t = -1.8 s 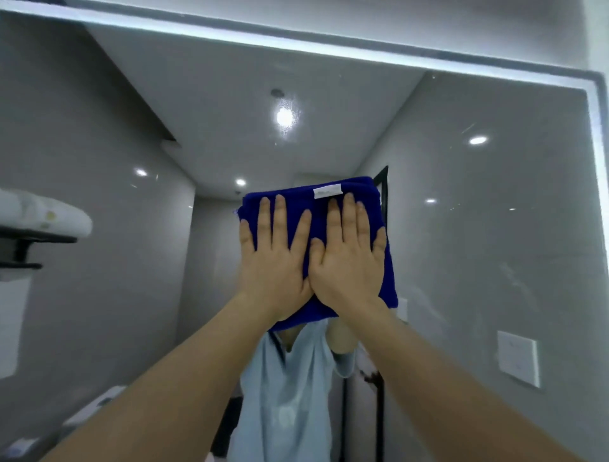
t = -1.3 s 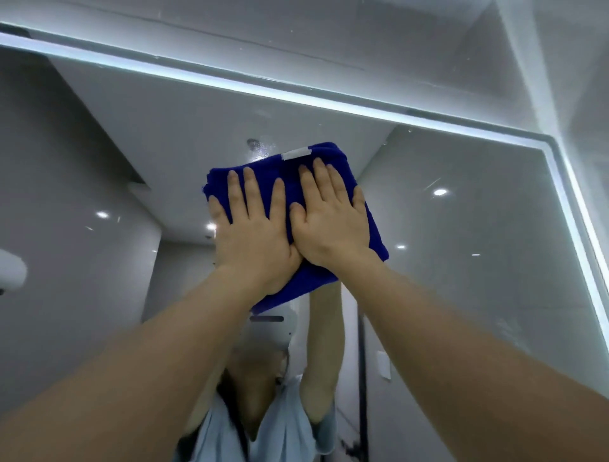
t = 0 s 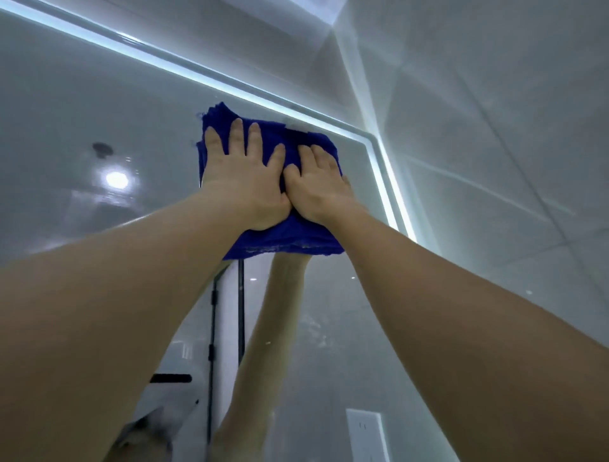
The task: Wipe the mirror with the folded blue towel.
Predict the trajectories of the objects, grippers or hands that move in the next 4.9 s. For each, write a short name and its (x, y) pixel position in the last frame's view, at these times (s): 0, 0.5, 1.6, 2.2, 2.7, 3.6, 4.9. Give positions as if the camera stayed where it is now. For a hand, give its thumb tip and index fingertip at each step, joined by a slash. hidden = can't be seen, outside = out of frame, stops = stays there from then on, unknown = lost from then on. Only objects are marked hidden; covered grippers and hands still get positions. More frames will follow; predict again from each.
folded blue towel: (273, 188) (372, 252) outside outside outside hidden hidden
left hand: (291, 181)/(282, 133) (398, 252)/(387, 208) outside outside unknown
right hand: (290, 165)/(300, 142) (395, 244)/(399, 222) outside outside outside unknown

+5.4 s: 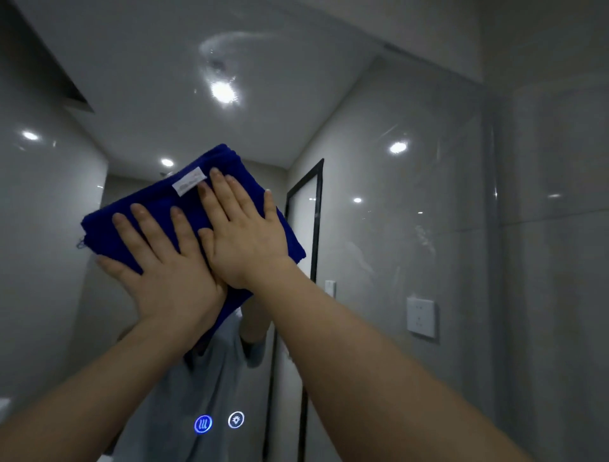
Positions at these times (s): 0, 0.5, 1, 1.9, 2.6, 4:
folded blue towel: (195, 243) (308, 237) (370, 253) (447, 323) (444, 333) (438, 331)
left hand: (209, 248)/(162, 208) (325, 244)/(286, 211) (395, 263)/(353, 229) (451, 336)/(435, 289) (449, 348)/(432, 298) (442, 348)/(434, 302)
right hand: (203, 221)/(203, 177) (315, 223)/(312, 185) (375, 242)/(370, 206) (455, 326)/(463, 291) (449, 327)/(474, 288) (454, 320)/(465, 286)

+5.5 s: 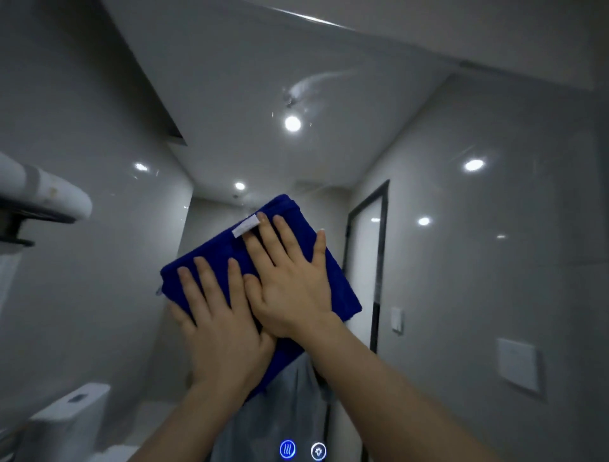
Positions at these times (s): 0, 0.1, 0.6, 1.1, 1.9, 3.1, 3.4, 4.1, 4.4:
folded blue towel: (262, 293) (255, 262) (276, 140) (379, 134) (556, 235) outside outside (350, 270) (300, 209)
left hand: (266, 305)/(222, 265) (264, 276)/(222, 243) (291, 144)/(247, 109) (390, 128)/(375, 81) (581, 236)/(577, 193) outside outside (342, 284)/(356, 228) (296, 211)/(300, 162)
right hand: (244, 264)/(242, 221) (238, 235)/(233, 196) (263, 111)/(250, 82) (388, 99)/(387, 72) (577, 217)/(584, 191) outside outside (354, 252)/(385, 229) (305, 184)/(330, 157)

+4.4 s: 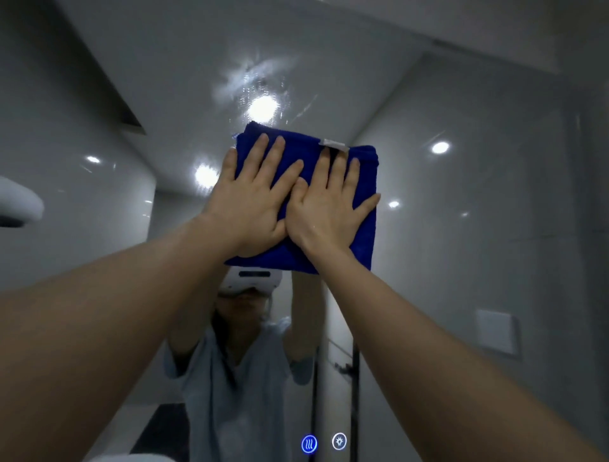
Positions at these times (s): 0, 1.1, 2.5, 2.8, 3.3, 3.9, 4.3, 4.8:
folded blue towel: (303, 202) outside (147, 297) (92, 194) (144, 133) (258, 202) (249, 349) outside
left hand: (302, 205)/(300, 151) outside/(259, 437) (143, 314)/(123, 244) (97, 209)/(42, 139) (150, 135)/(93, 79) (259, 208)/(242, 146) (230, 364)/(237, 299) outside/(141, 458)
right hand: (306, 175)/(329, 145) outside/(299, 442) (142, 265)/(168, 216) (73, 159)/(84, 112) (125, 96)/(116, 56) (261, 176)/(271, 139) (246, 338)/(276, 297) outside/(197, 455)

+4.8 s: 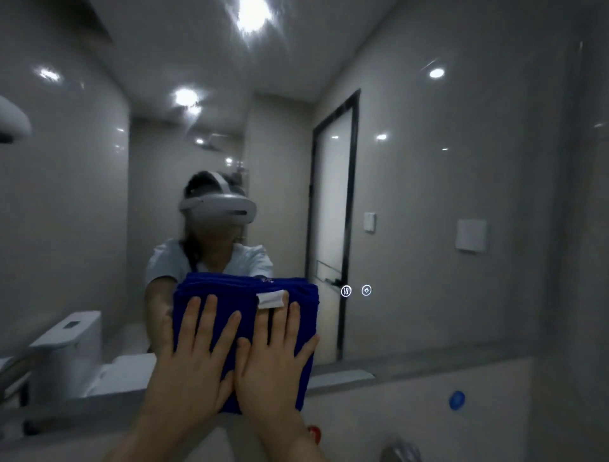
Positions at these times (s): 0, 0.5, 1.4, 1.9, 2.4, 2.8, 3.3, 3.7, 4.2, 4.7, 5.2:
folded blue towel: (244, 343) (278, 362) (489, 314) (506, 300) (493, 205) (448, 111) outside (108, 9) (0, 217) (42, 326) (189, 356)
left hand: (241, 349)/(234, 296) (271, 380)/(239, 366) (487, 324)/(472, 297) (507, 306)/(498, 280) (496, 202)/(513, 173) (449, 107)/(471, 71) outside (102, 13)/outside outside (60, 345)/(6, 358) (205, 373)/(153, 384)
right hand: (245, 339)/(265, 301) (278, 366)/(264, 330) (494, 311)/(492, 282) (526, 299)/(527, 279) (501, 193)/(525, 184) (463, 95)/(487, 83) outside outside outside outside (163, 369)/(145, 345)

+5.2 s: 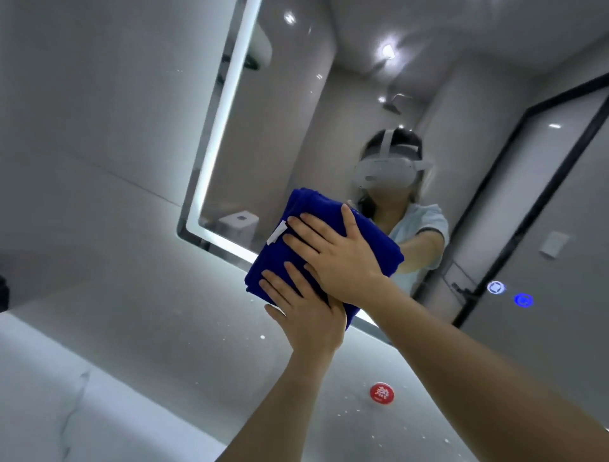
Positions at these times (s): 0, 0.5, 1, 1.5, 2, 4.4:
folded blue towel: (322, 264) (430, 237) (574, 47) outside outside outside
left hand: (327, 283)/(290, 270) (437, 259)/(392, 239) (555, 80)/(517, 34) outside outside outside
right hand: (305, 260)/(297, 239) (432, 228)/(413, 206) (591, 3)/outside outside outside outside

